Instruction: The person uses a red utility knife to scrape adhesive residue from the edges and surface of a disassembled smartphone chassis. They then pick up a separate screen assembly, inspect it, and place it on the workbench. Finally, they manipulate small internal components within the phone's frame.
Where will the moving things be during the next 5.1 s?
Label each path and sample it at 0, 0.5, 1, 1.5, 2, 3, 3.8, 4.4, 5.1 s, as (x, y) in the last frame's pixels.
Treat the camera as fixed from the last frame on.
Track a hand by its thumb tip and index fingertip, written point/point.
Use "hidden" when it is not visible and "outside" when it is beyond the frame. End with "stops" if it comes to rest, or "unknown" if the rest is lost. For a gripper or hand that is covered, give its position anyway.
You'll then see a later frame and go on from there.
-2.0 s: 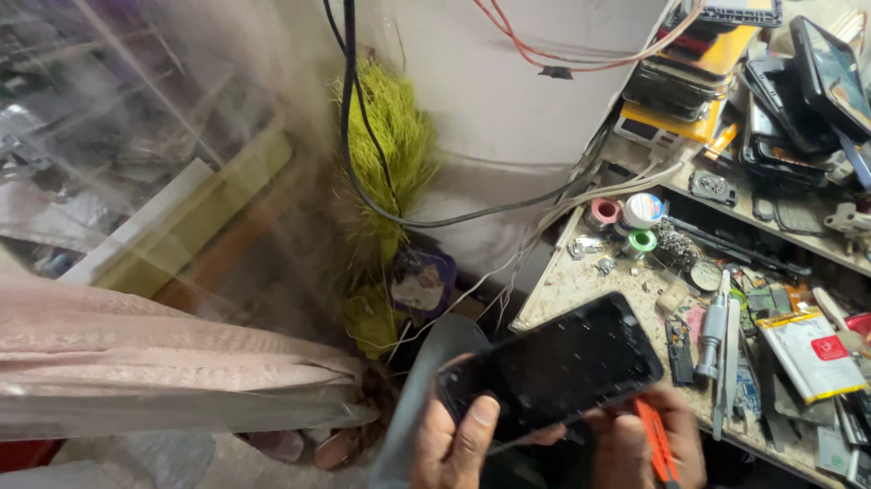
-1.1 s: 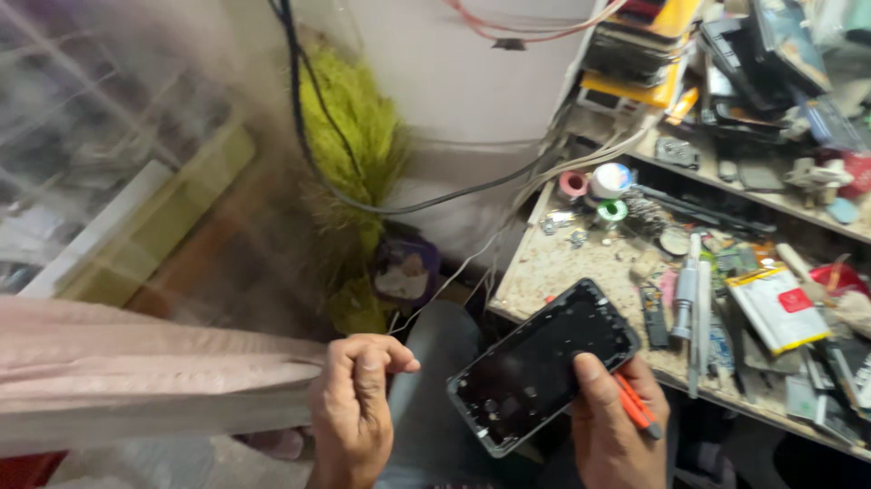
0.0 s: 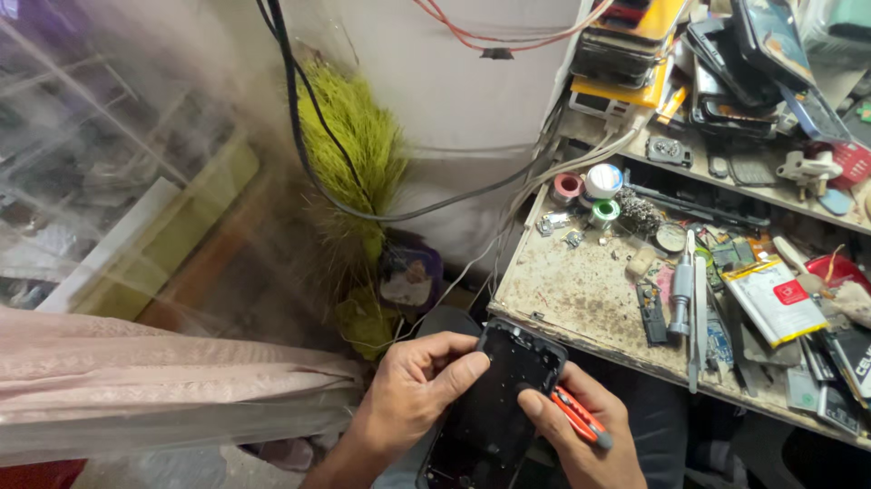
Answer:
black smartphone chassis: (493, 412) (479, 415) (479, 438) (449, 403) (457, 387) (527, 366) (530, 352) (542, 329) (545, 311)
red utility knife: (572, 412) (542, 384) (565, 398) (605, 401) outside (826, 312) stops
left hand: (477, 363)/(493, 354) (444, 380)/(454, 382) (449, 415)/(450, 406) (397, 380)/(401, 359) (433, 357)/(460, 344) (485, 328)/(476, 295) (505, 353)/(515, 319) (512, 367)/(524, 360) (513, 347)/(525, 340)
right hand: (524, 395)/(522, 366) (514, 391)/(513, 348) (534, 377)/(521, 378) (583, 425)/(582, 394) (853, 334)/(868, 341) (547, 444)/(555, 384) (587, 414)/(576, 384) (572, 401)/(563, 375) (571, 385)/(565, 364)

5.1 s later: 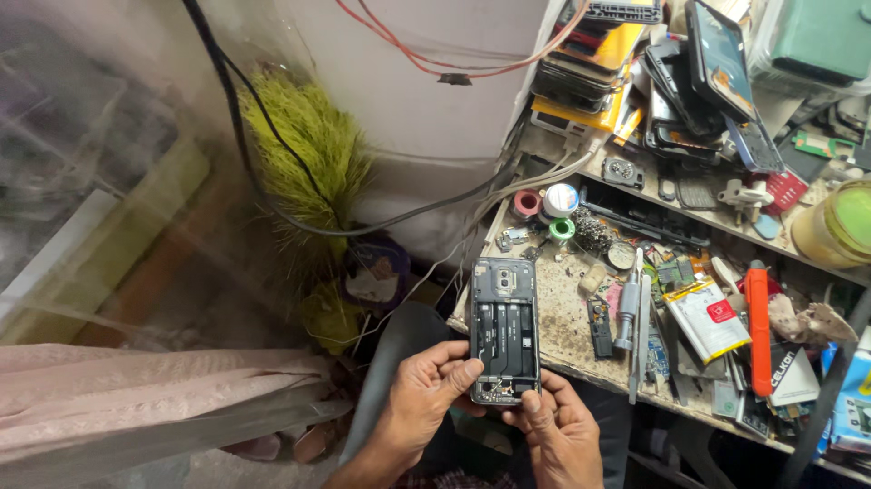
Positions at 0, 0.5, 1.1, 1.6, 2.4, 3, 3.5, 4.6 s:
teal-backed phone screen assembly: (723, 61) (723, 61) (723, 61) (723, 61) (723, 61) (723, 61) (723, 61) (756, 48)
left hand: (474, 363)/(487, 352) (442, 370)/(464, 370) (447, 417)/(440, 438) (452, 454)/(461, 463) (441, 436)/(453, 398) (449, 430)/(446, 395) (457, 412)/(460, 393) (450, 383)/(450, 367)
right hand: (531, 393)/(527, 370) (545, 417)/(518, 397) (510, 452)/(497, 430) (502, 487)/(491, 460) (510, 474)/(501, 454) (581, 481)/(567, 453) (759, 133)/(799, 92) (788, 95)/(797, 79)

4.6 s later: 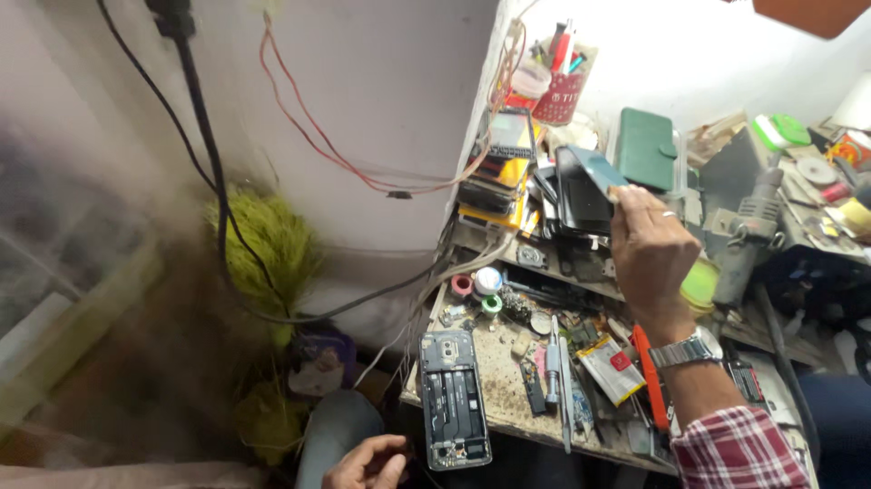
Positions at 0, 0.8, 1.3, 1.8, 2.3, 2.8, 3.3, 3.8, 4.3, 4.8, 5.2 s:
teal-backed phone screen assembly: (599, 173) (635, 156) (654, 155) (469, 351) (470, 392) (463, 386) (459, 390) (458, 386) (430, 434) (386, 470) outside
left hand: (395, 459)/(395, 442) (346, 448)/(347, 430) (337, 451)/(339, 434) (446, 400)/(472, 384) (436, 424)/(452, 416) (422, 449)/(442, 444) (420, 452)/(439, 448) (417, 451)/(434, 447) (392, 397)/(406, 397) (332, 389)/(350, 423) (313, 421)/(332, 431)
right hand: (622, 203)/(625, 193) (654, 178)/(667, 179) (691, 167)/(677, 166) (495, 437)/(478, 411) (504, 447)/(484, 429) (498, 436)/(475, 423) (501, 435)/(471, 420) (501, 435)/(470, 421) (481, 478)/(453, 462) outside/(406, 486) outside

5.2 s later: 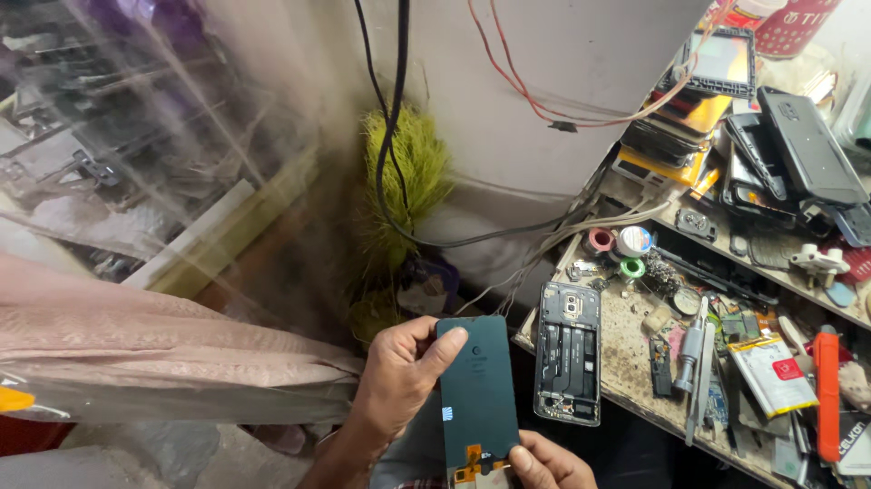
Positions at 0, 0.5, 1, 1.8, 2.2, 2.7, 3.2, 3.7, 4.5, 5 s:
teal-backed phone screen assembly: (478, 405) (469, 397) (462, 385) (462, 382) (467, 380) (477, 377) (474, 375) stops
left hand: (456, 330)/(470, 345) (441, 321)/(451, 349) (433, 314)/(431, 346) (445, 324)/(453, 330) (431, 304)/(452, 330) (442, 300)/(453, 327) (456, 312)/(463, 322) (478, 350)/(472, 318) (410, 296)/(444, 319) (431, 303)/(442, 302)
right hand: (516, 445)/(499, 432) (511, 442)/(482, 424) (504, 445)/(472, 434) (501, 452)/(474, 432) (507, 453)/(478, 428) (517, 454)/(485, 430) (516, 455)/(486, 424) (512, 455)/(484, 426) (509, 454)/(482, 425) (510, 453)/(483, 417)

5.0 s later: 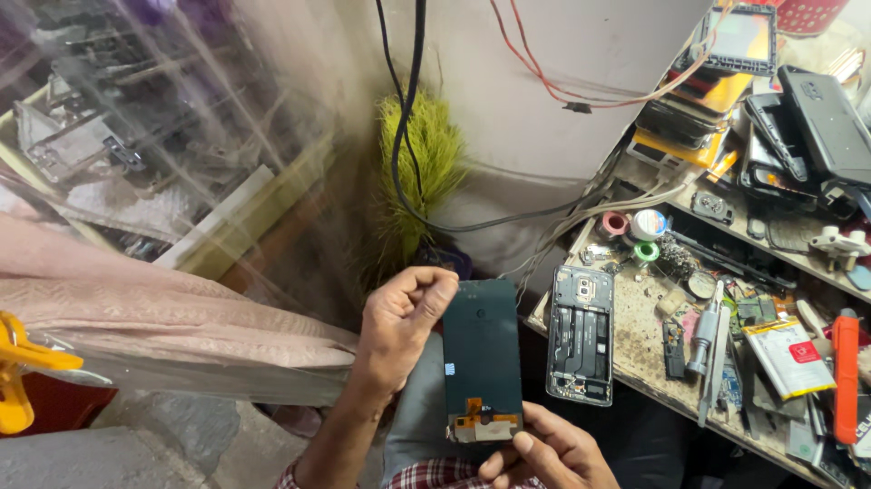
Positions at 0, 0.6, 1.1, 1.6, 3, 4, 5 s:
teal-backed phone screen assembly: (482, 360) (488, 396) (548, 431) (527, 461) (771, 475) (779, 396) (757, 394)
left hand: (445, 285)/(455, 285) (464, 325)/(469, 328) (491, 356)/(487, 363) (504, 425)/(494, 421) (379, 361)/(375, 358) (454, 350)/(450, 331) (672, 414)/(673, 440)
right hand: (521, 434)/(495, 401) (516, 427)/(510, 402) (604, 453)/(598, 429) (593, 480)/(581, 458) outside/(819, 477) (806, 438)/(805, 409) (785, 440)/(773, 407)

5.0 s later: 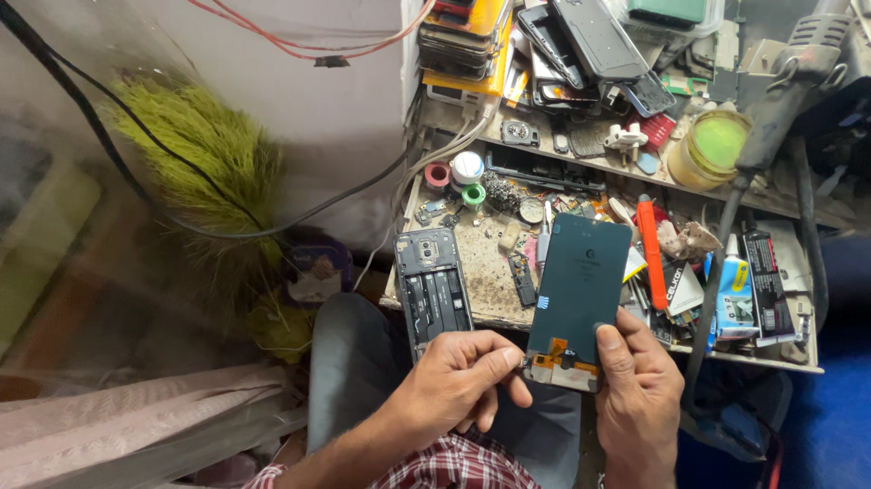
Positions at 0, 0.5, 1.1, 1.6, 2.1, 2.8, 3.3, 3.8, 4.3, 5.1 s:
black smartphone chassis: (435, 297) (435, 297) (435, 297) (435, 297) (435, 297) (435, 297) (435, 297) (435, 297) (438, 307) (374, 326)
teal-backed phone screen assembly: (578, 302) (578, 305) (577, 304) (610, 262) (701, 66) (622, 17) (598, 28) stops
left hand: (511, 351)/(520, 374) (518, 354)/(524, 375) (535, 366)/(526, 375) (507, 344)/(519, 355) (376, 350)/(390, 351) (390, 364)/(401, 364) (385, 364)/(398, 364) (397, 364)/(413, 373) (417, 371)/(426, 379) (391, 337)/(393, 292)
right hand: (608, 333)/(597, 305) (608, 334)/(600, 306) (602, 339)/(594, 308) (634, 313)/(620, 297) (725, 130)/(702, 129) (675, 34)/(652, 68) (653, 118)/(676, 104) (514, 381)/(514, 379) (485, 363)/(477, 356) (449, 388)/(478, 343)

